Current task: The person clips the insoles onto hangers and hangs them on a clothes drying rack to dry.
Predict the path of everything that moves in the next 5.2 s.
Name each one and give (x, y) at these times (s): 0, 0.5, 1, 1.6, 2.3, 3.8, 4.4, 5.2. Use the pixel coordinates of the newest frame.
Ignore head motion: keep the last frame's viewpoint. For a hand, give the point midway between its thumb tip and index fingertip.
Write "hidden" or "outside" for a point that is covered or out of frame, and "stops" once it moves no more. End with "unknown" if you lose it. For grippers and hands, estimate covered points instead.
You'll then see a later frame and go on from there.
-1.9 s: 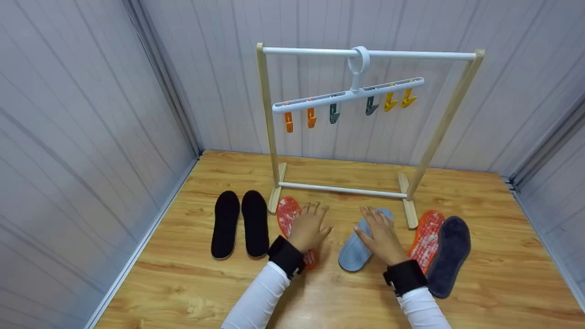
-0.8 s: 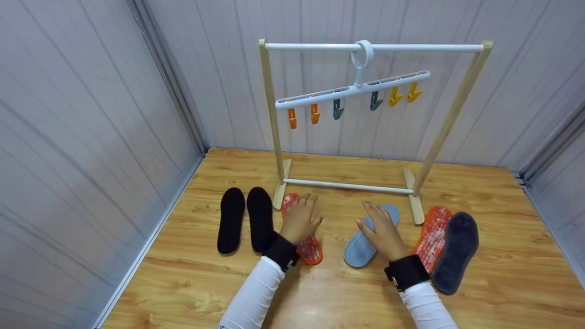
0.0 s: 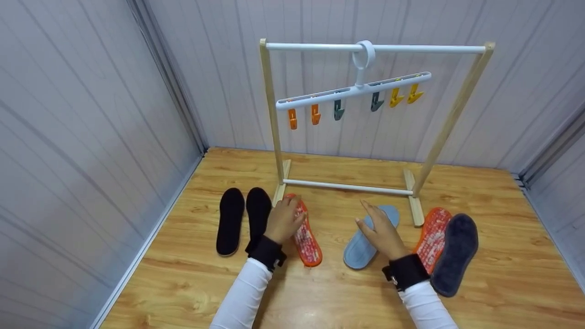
left hand: (300, 203) (287, 200) (275, 198) (263, 196) (245, 195) (226, 200) (224, 202) (219, 206)

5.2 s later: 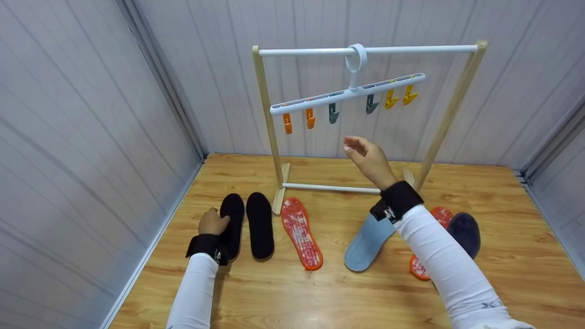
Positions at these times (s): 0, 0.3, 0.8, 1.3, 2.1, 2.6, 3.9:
right hand: (342, 142) (340, 140) (341, 132) (340, 127) (336, 124) (337, 114) (330, 107)

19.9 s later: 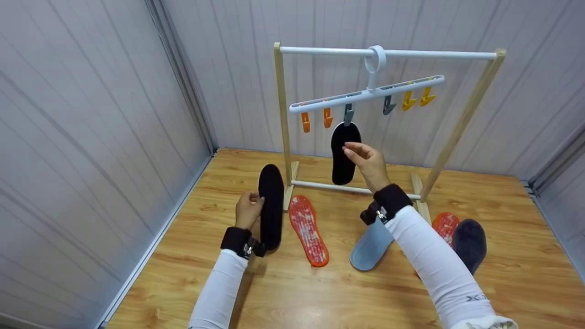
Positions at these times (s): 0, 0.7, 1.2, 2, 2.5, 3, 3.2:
black insole: (271, 207) (288, 201) (298, 201) (308, 201) (309, 199) (311, 195) (312, 195)
left hand: (258, 195) (276, 192) (285, 191) (295, 192) (296, 190) (298, 186) (299, 186)
right hand: (342, 145) (336, 128) (331, 118) (327, 113) stops

